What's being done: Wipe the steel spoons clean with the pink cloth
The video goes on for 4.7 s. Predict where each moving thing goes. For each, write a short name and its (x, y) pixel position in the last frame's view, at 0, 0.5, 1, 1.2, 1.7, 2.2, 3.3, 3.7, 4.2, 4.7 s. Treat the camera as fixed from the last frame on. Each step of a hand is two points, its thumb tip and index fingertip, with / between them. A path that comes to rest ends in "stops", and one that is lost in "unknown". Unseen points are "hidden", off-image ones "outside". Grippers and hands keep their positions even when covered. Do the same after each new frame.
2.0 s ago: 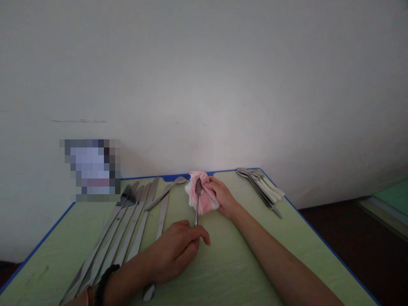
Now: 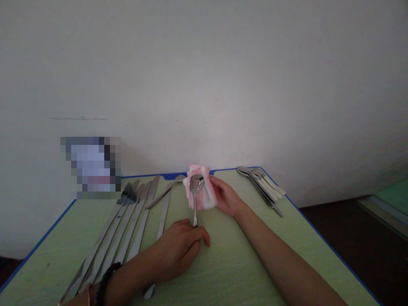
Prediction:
pink and white cloth: (202, 190) (195, 188) (203, 185) (202, 187) (200, 193) (202, 197) (202, 195) (199, 195) (198, 203) (199, 203)
right hand: (209, 178)/(204, 177) (202, 185)/(199, 180) (207, 179)/(207, 174) (208, 179)/(204, 177) (207, 183)/(200, 180) (206, 189)/(200, 187) (206, 184)/(200, 179) (206, 189)/(200, 181) (203, 193)/(196, 185) (203, 193)/(196, 184)

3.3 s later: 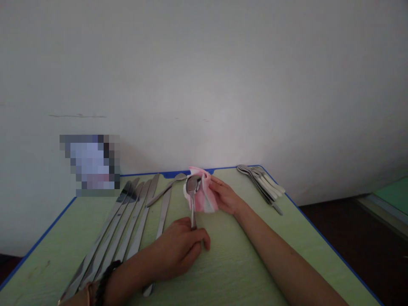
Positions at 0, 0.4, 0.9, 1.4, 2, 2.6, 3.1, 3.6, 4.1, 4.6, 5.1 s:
steel spoon: (193, 207) (193, 208) (195, 211) (195, 211) (194, 213) (194, 213) (194, 213) (195, 213) (194, 211) (194, 207) (194, 197)
pink and white cloth: (202, 193) (199, 193) (198, 201) (199, 201) (199, 202) (199, 202) (199, 202) (200, 203) (197, 200) (198, 191) (204, 180)
left hand: (200, 243)/(208, 249) (200, 243)/(208, 249) (200, 243)/(208, 249) (200, 242)/(208, 248) (200, 243)/(208, 249) (200, 243)/(209, 249) (200, 243)/(208, 249) (200, 244)/(208, 251) (198, 241)/(206, 248) (197, 234)/(203, 249) (194, 204)/(198, 196)
right hand: (206, 182)/(200, 178) (206, 187)/(200, 179) (203, 191)/(196, 183) (203, 191)/(196, 183) (201, 191)/(196, 184) (201, 191)/(196, 183) (201, 191)/(196, 184) (201, 192)/(197, 189) (198, 191)/(195, 186) (201, 182)/(201, 178) (210, 173)/(211, 171)

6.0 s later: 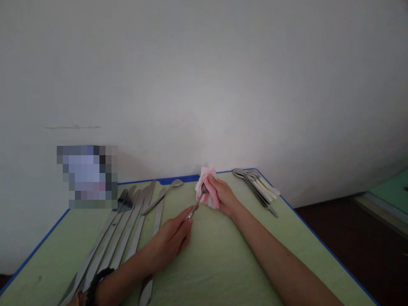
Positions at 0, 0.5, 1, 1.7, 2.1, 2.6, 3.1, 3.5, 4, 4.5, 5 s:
pink and white cloth: (207, 187) (206, 188) (201, 188) (197, 191) (199, 191) stops
left hand: (195, 218)/(200, 210) (194, 218)/(200, 217) (194, 219)/(199, 223) (195, 220)/(196, 230) (199, 223)/(196, 235) (198, 228)/(194, 242) (200, 231)/(195, 244) stops
right hand: (208, 175)/(204, 182) (209, 174)/(202, 179) (202, 179)/(196, 181) (199, 180)/(193, 191) (199, 180)/(195, 188) (202, 177)/(197, 186) (201, 179)/(198, 188) (200, 179)/(200, 187) (201, 179)/(198, 188) stops

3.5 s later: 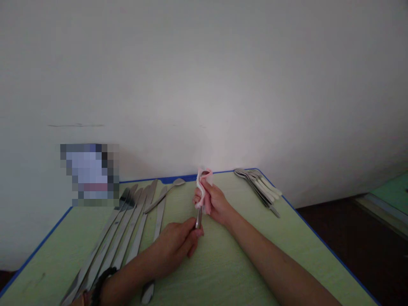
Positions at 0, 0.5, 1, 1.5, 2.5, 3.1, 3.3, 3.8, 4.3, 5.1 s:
steel spoon: (200, 210) (200, 210) (199, 212) (201, 212) (202, 200) stops
left hand: (201, 230)/(196, 245) (201, 229)/(196, 244) (200, 232)/(196, 245) (201, 231)/(196, 244) (198, 225)/(196, 235) (199, 225)/(195, 239) stops
right hand: (202, 178)/(201, 187) (202, 178)/(200, 187) (200, 180)/(197, 189) (201, 179)/(200, 190) (195, 189)/(196, 198) (201, 186)/(200, 190) stops

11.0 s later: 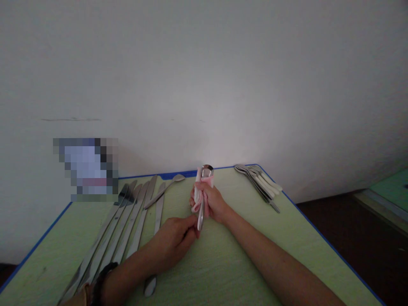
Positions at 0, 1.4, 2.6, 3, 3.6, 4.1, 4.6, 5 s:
left hand: (195, 228)/(196, 239) (195, 229)/(193, 235) (202, 225)/(196, 236) (203, 226)/(195, 237) (204, 231)/(194, 238) stops

